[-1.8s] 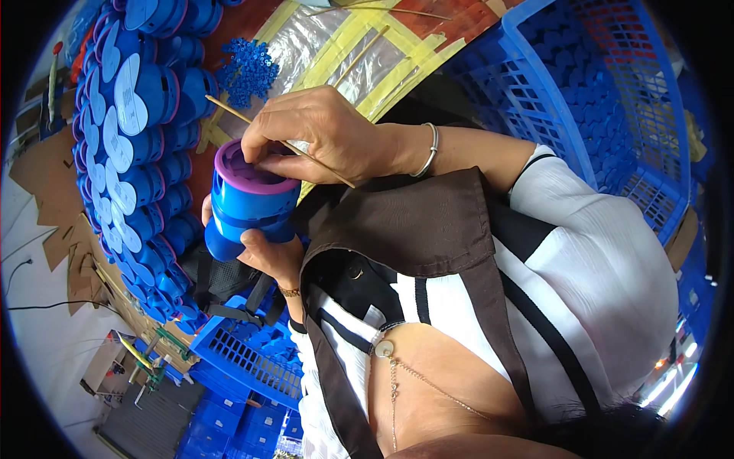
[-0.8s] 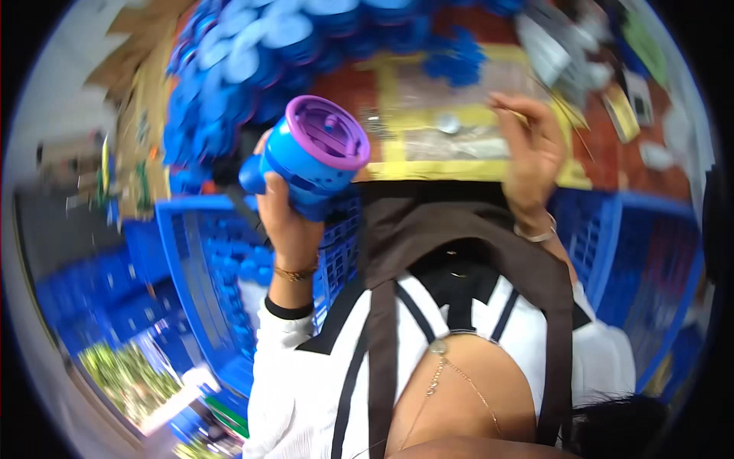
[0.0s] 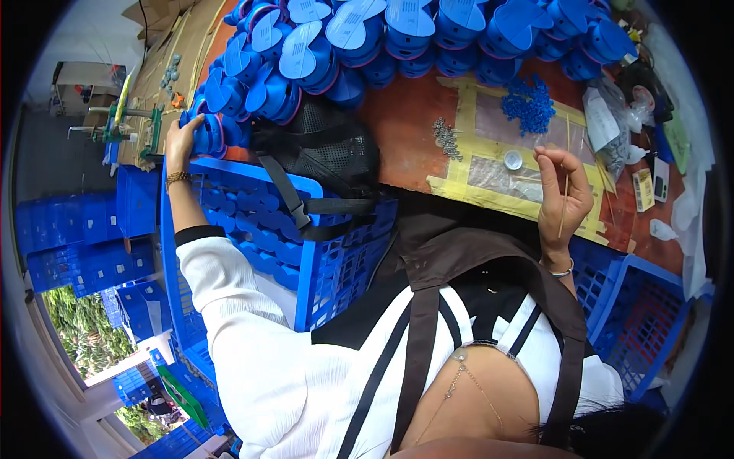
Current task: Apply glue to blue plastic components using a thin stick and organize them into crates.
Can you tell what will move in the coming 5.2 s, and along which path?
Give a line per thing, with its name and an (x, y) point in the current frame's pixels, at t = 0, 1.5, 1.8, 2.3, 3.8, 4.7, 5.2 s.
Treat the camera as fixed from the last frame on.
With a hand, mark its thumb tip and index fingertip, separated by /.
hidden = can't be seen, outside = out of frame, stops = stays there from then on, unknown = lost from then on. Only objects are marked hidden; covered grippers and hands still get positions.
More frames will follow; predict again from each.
thin wooden glue stick: (567, 184) (562, 184) (545, 181) (540, 185) (556, 181) (536, 171) (537, 174)
blue plastic toy body with purple rim: hidden (193, 122) (145, 138) (345, 151) (449, 144) (459, 150) (464, 154)
left hand: (196, 118)/(181, 126) (182, 108)/(188, 110) (129, 151)/(131, 145) (309, 144)/(333, 134) (433, 138)/(437, 132) (447, 153)/(443, 132) (461, 174)/(441, 137)
right hand: (546, 161)/(546, 152) (548, 160)/(545, 149) (548, 161)/(521, 153) (537, 167)/(521, 171) (540, 168)/(538, 157) (515, 161)/(522, 152) (514, 164)/(530, 159)

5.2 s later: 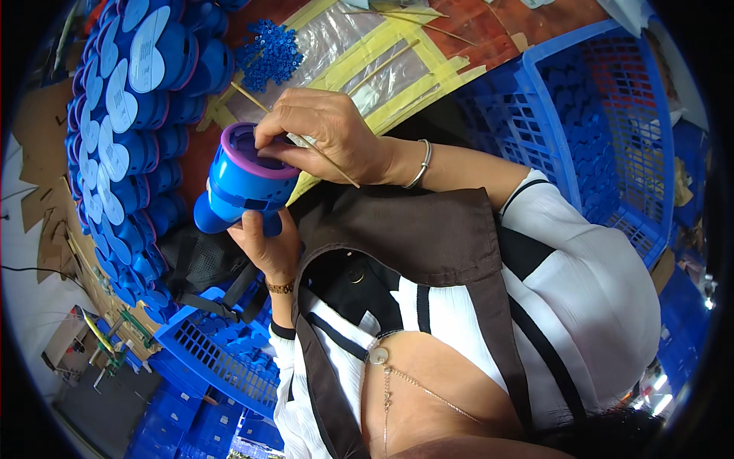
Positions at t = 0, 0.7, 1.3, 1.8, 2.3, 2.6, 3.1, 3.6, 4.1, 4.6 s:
thin wooden glue stick: (296, 134) (304, 142) (333, 102) (328, 103) (317, 102) (326, 99) (324, 99) (315, 131) (343, 112) (339, 125)
blue plastic toy body with purple rim: (247, 181) (252, 213) (142, 341) (126, 305) hidden hidden hidden hidden hidden hidden
blue plastic toy body with purple rim: hidden hidden hidden hidden hidden (132, 270) (133, 262) (118, 306) (180, 306) (261, 173)
left hand: (247, 211)/(227, 184) (283, 224)/(230, 201) (142, 346)/(136, 351) (124, 294)/(117, 311) (120, 266)/(124, 278) (126, 248)/(127, 260) (120, 256)/(133, 257) (117, 337)/(117, 329) (162, 326)/(166, 300) (224, 179)/(246, 159)
right hand: (270, 153)/(266, 142) (268, 165)/(272, 148) (291, 114)/(284, 106) (297, 113)/(291, 107) (286, 105)/(285, 99) (297, 96)/(298, 90) (292, 95)/(288, 89) (276, 116)/(261, 122) (309, 111)/(312, 118) (315, 116)/(307, 137)

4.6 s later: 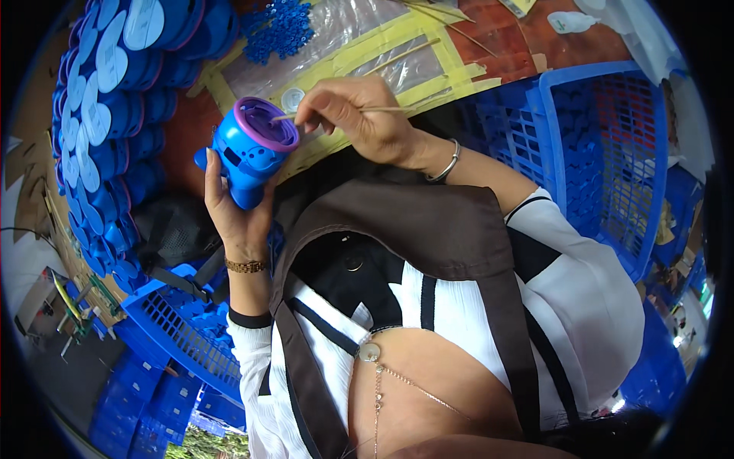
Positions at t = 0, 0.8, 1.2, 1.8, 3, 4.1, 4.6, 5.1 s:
thin wooden glue stick: (344, 112) (338, 132) (357, 69) (328, 52) (304, 99) (348, 77) (347, 76) (333, 80)
blue plastic toy body with purple rim: (249, 149) (247, 149) (242, 147) (248, 144) (241, 154) (120, 290) (108, 290) hidden
left hand: (209, 152)/(235, 132) (203, 156)/(231, 131) (199, 155)/(229, 130) (203, 152)/(232, 127) (218, 192)/(199, 150) (130, 306)/(118, 307) (101, 279)/(101, 294) (98, 256)/(98, 268)
right hand: (321, 99)/(306, 119) (302, 141)/(299, 133) (318, 60)/(309, 51) (325, 38)/(319, 33) (266, 119)/(268, 97) (303, 86)/(300, 71) (310, 77)/(306, 70) (288, 70)/(285, 64)

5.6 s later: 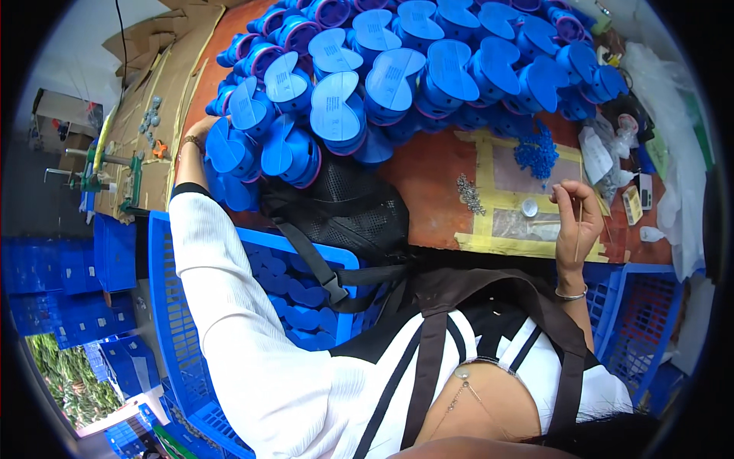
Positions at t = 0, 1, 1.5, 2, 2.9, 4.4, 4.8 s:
thin wooden glue stick: (580, 211) (556, 228) (570, 243) (567, 245) (549, 200) (535, 185) (541, 190)
blue plastic toy body with purple rim: hidden (177, 186) (480, 211) (487, 214) (479, 208) (473, 206) (470, 204)
left hand: (235, 116)/(237, 124) (146, 194)/(156, 174) (469, 187)/(470, 190) (477, 189)/(475, 191) (467, 185)/(468, 188) (458, 183)/(463, 185) (456, 183)/(459, 185)
right hand: (562, 192)/(565, 186) (554, 212)/(535, 215) (576, 228)/(548, 230) (567, 237)/(546, 231) (545, 189)/(548, 183) (534, 179)/(537, 170) (535, 187)/(537, 180)

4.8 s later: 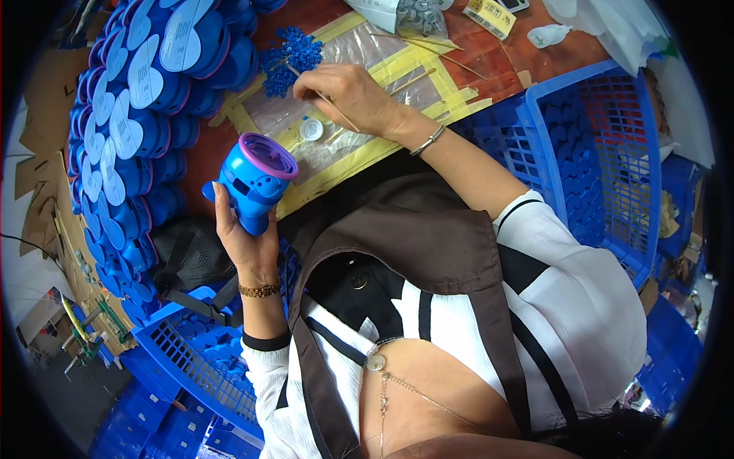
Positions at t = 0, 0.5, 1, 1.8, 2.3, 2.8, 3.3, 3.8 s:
thin wooden glue stick: (322, 98) (322, 110) (340, 119) (328, 148) (339, 139) (331, 158) (332, 142) (356, 118)
blue plastic toy body with purple rim: (252, 180) (250, 182) (260, 171) (256, 184) (260, 192) (258, 209) (275, 208) (141, 309)
left hand: (214, 186)/(236, 170) (211, 188)/(232, 173) (218, 182)/(239, 160) (229, 218)/(220, 181) (257, 237)/(213, 194) (252, 255)/(215, 209) (303, 254)/(222, 208) (161, 318)/(140, 324)
right hand: (314, 99)/(306, 93) (315, 115)/(313, 109) (307, 137)/(307, 123) (295, 158)/(301, 142) (293, 151)/(304, 133) (296, 168)/(298, 151) (291, 159)/(291, 141) (325, 118)/(312, 98)

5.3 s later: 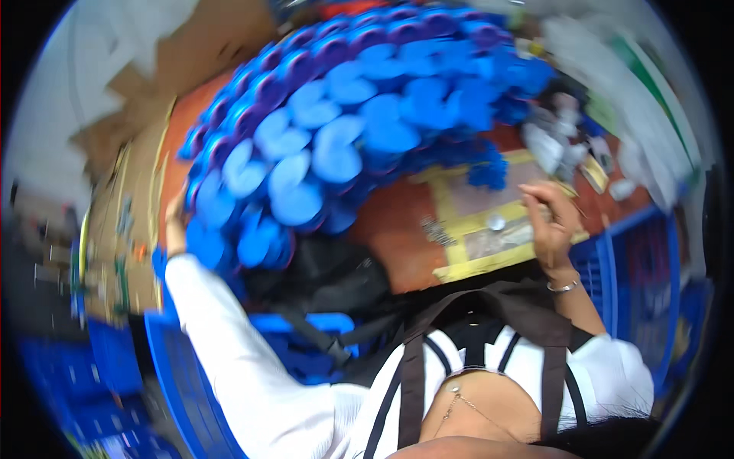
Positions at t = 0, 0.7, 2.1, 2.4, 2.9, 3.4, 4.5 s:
thin wooden glue stick: (550, 218) (540, 232) (542, 240) (539, 244) (548, 219) (506, 194) (525, 219)
blue plastic toy body with purple rim: hidden (111, 218) (457, 235) (457, 236) (451, 233) (446, 232) (463, 230)
left hand: (195, 159)/(209, 167) (98, 217)/(101, 206) (451, 239)/(442, 228) (451, 238)/(444, 226) (446, 235)/(436, 224) (440, 233)/(432, 223) (467, 246)/(437, 218)
right hand: (536, 197)/(532, 189) (532, 212)/(507, 214) (541, 232)/(519, 236) (533, 240)/(518, 237) (533, 204)/(528, 197) (502, 190)/(507, 178) (510, 223)/(521, 205)

